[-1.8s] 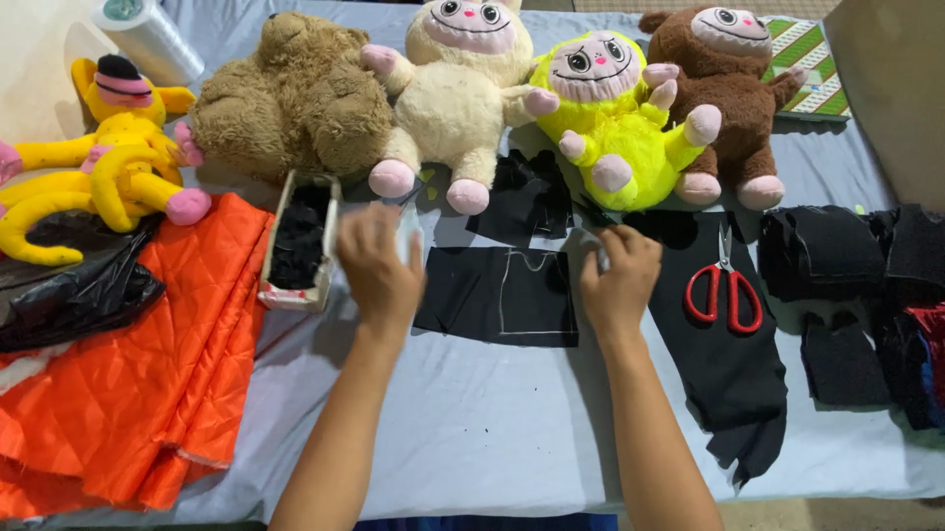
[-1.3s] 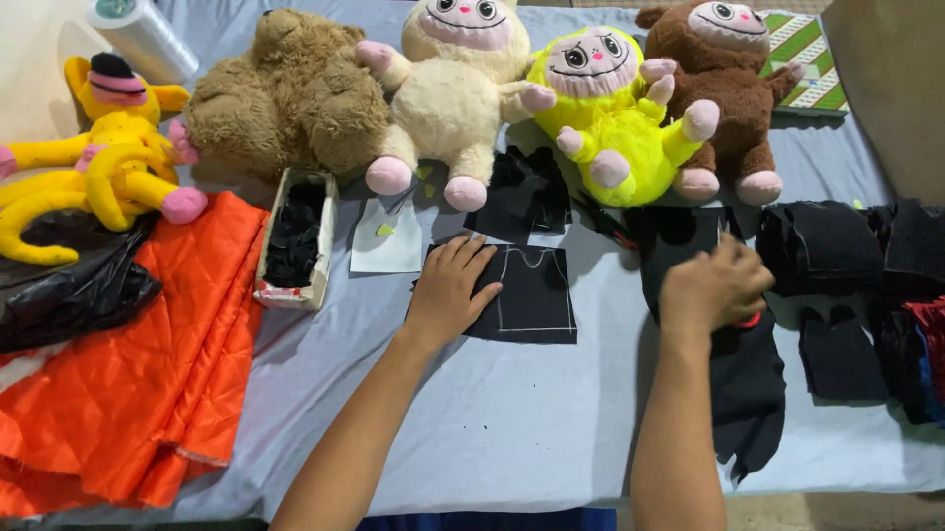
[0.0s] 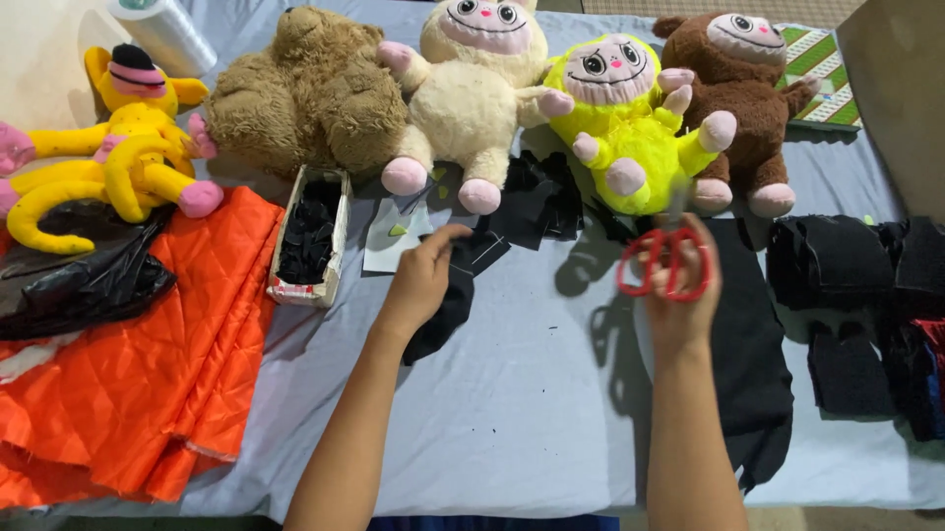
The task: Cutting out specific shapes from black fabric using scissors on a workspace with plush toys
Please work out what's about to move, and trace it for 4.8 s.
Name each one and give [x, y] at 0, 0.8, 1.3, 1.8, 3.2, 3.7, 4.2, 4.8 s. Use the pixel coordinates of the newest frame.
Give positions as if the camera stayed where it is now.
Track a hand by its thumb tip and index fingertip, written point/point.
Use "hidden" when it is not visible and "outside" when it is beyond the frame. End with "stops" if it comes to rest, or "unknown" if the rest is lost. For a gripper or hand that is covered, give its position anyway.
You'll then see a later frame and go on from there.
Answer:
red-handled scissors: [670, 240] [604, 255] [565, 295] [569, 295] [569, 300] [566, 292] [558, 299] [541, 290]
black fabric piece with chalk outline: [455, 283] [480, 295] [489, 304] [485, 303] [493, 313] [480, 298] [472, 286] [457, 281]
left hand: [445, 251]/[472, 229] [480, 254]/[503, 244] [508, 276]/[519, 255] [494, 263]/[513, 252] [518, 288]/[519, 267] [503, 268]/[501, 237] [488, 259]/[473, 209] [478, 257]/[441, 190]
right hand: [680, 238]/[686, 214] [593, 261]/[590, 233] [526, 303]/[547, 290] [532, 296]/[540, 279] [530, 297]/[540, 293] [530, 301]/[531, 270] [518, 314]/[523, 279] [519, 306]/[525, 275]

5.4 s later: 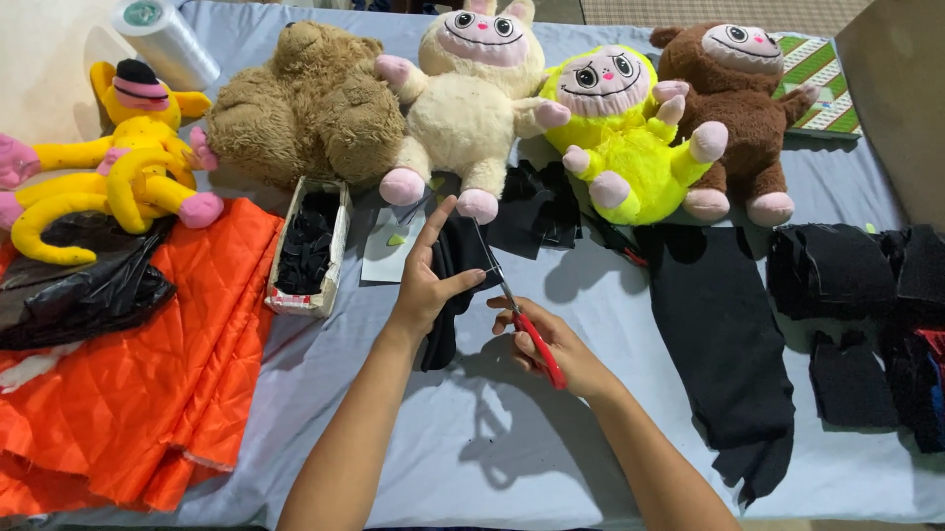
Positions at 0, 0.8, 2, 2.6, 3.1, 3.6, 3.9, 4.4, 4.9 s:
red-handled scissors: [518, 316] [517, 317] [517, 316] [539, 311] [538, 265] [535, 262] [532, 270] [517, 304] [518, 296]
black fabric piece with chalk outline: [456, 280] [455, 280] [454, 279] [451, 275] [477, 295] [465, 285] [449, 277] [444, 279] [456, 279]
left hand: [479, 271]/[444, 196] [485, 278]/[451, 195] [484, 276]/[447, 193] [479, 274]/[439, 193] [496, 268]/[492, 224] [492, 240]/[490, 219] [466, 238]/[454, 204] [461, 259]/[443, 197] [480, 275]/[463, 208]
right hand: [515, 330]/[491, 303] [508, 327]/[492, 308] [503, 331]/[491, 304] [517, 305]/[512, 287] [510, 269]/[519, 255] [515, 280]/[528, 236] [523, 287]/[520, 241] [524, 318]/[477, 277] [509, 308]/[487, 293]

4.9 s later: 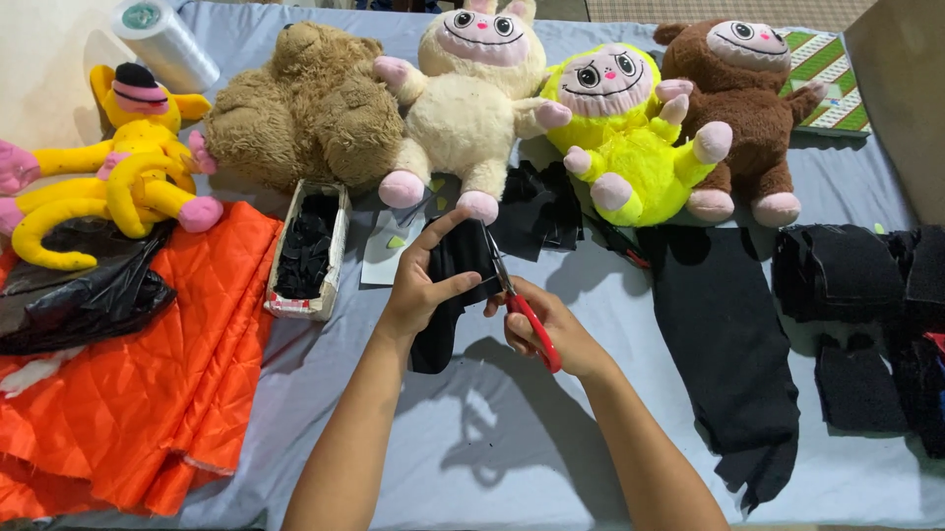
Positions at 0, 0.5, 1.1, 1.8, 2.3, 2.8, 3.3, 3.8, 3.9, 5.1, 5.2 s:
red-handled scissors: [517, 301] [512, 301] [512, 298] [510, 297] [520, 298] [518, 299] [517, 299] [517, 298] [517, 296] [529, 292] [551, 281]
left hand: [479, 279]/[461, 211] [490, 291]/[471, 217] [484, 282]/[464, 210] [483, 280]/[461, 210] [486, 286]/[466, 210] [496, 293]/[478, 215] [495, 292]/[476, 213] [495, 290]/[476, 212] [494, 290]/[475, 212] [487, 288]/[467, 209] [484, 288]/[463, 208]
right hand: [507, 313]/[486, 297] [502, 311]/[484, 296] [504, 305]/[485, 283] [500, 306]/[485, 283] [517, 297]/[484, 289] [507, 300]/[494, 311] [502, 301]/[488, 306] [503, 302]/[488, 303] [504, 302]/[489, 302] [513, 292]/[497, 283] [538, 275]/[516, 265]

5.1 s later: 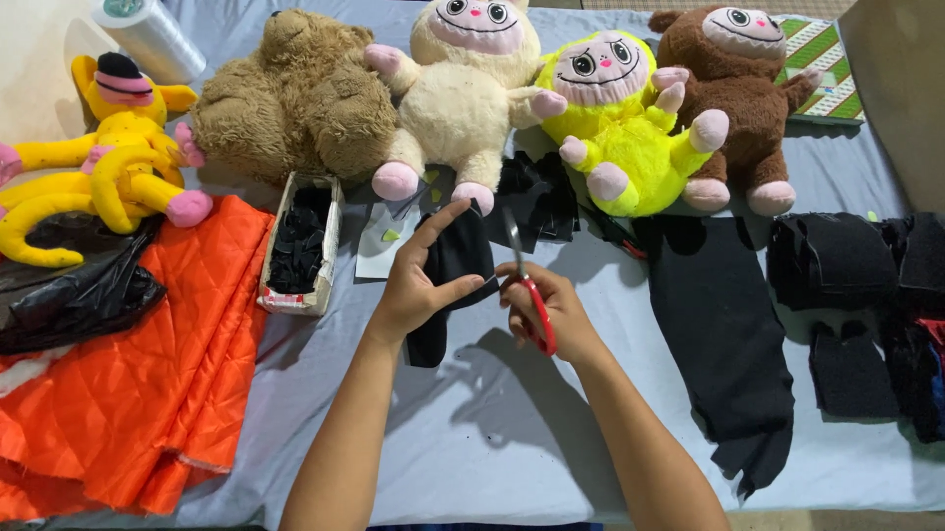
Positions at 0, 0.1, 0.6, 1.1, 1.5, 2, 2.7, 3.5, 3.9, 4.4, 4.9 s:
red-handled scissors: [527, 285] [549, 273] [565, 273] [559, 268] [529, 306] [523, 302] stops
black fabric piece with chalk outline: [453, 274] [451, 275] [497, 296] [459, 294] [442, 285] [456, 291] stops
left hand: [485, 281]/[463, 202] [481, 281]/[460, 201] [525, 304]/[509, 229] [457, 252]/[449, 229] [452, 243]/[414, 192] [478, 269]/[444, 191] [490, 274]/[456, 190] [492, 269]/[458, 193] [474, 250]/[453, 196] [478, 253]/[458, 198] [479, 254]/[460, 199]
right hand: [511, 285]/[495, 276] [536, 268]/[514, 257] [533, 272]/[539, 270] [533, 261]/[534, 258] [514, 307]/[488, 311] [508, 301]/[484, 314] [497, 296]/[494, 315] [495, 295]/[502, 317] stops

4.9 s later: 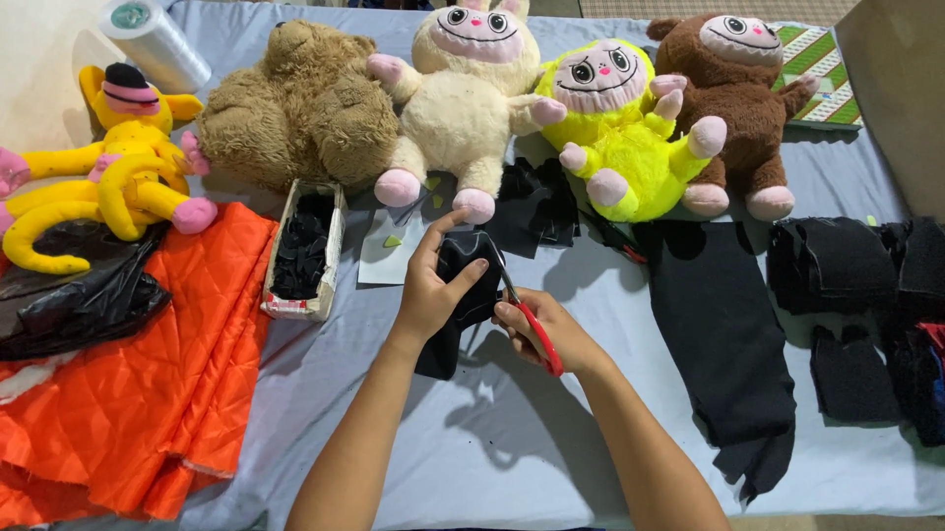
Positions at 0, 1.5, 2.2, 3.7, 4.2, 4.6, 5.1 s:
red-handled scissors: [517, 302] [521, 301] [524, 302] [511, 324] stops
black fabric piece with chalk outline: [464, 298] [465, 299] [467, 300] [428, 299] [436, 306] stops
left hand: [480, 259]/[461, 205] [485, 267]/[471, 208] [487, 271]/[478, 212] [453, 268]/[458, 212] [467, 282]/[475, 225] stops
right hand: [493, 301]/[506, 326] [499, 296]/[500, 323] [501, 296]/[509, 325] [496, 328]/[499, 355] [495, 322]/[494, 347] [493, 318]/[496, 346] [490, 328]/[511, 356]

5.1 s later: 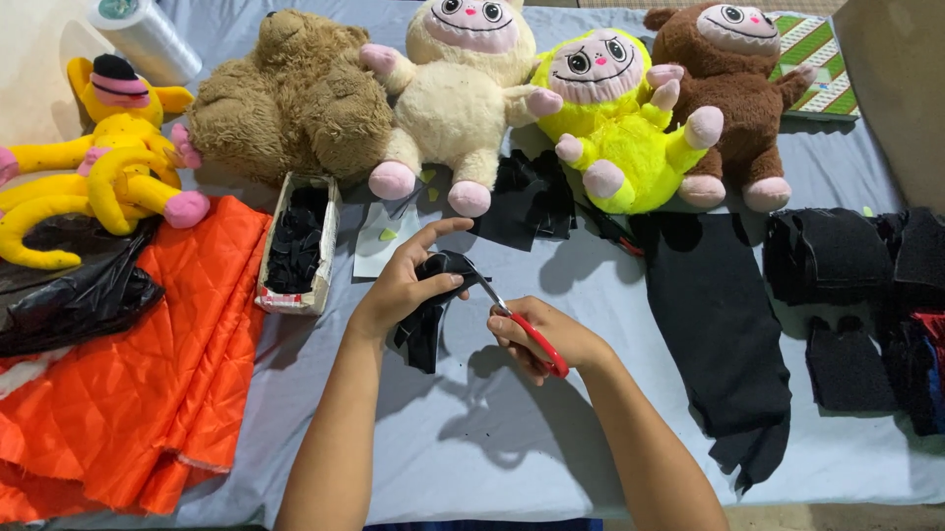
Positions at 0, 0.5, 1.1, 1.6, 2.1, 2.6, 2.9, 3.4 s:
red-handled scissors: [509, 314] [549, 275] [568, 273] [603, 258] [592, 260] [630, 260] stops
black fabric piece with chalk outline: [433, 301] [448, 305] [485, 323] [507, 307] [501, 316] [529, 299] [537, 269] [526, 271]
left hand: [461, 282]/[470, 224] [480, 293]/[488, 228] [500, 319]/[510, 264] [499, 299]/[486, 292] [497, 302]/[508, 260] [550, 363]/[546, 382] [511, 260]/[504, 252] [460, 234]/[506, 239]
right hand: [486, 323]/[507, 351] [522, 270]/[512, 275] [532, 284]/[532, 273] [585, 267]/[580, 248] [564, 273]/[555, 247] [606, 266]/[603, 252] [621, 272]/[625, 257] [602, 263]/[608, 259]

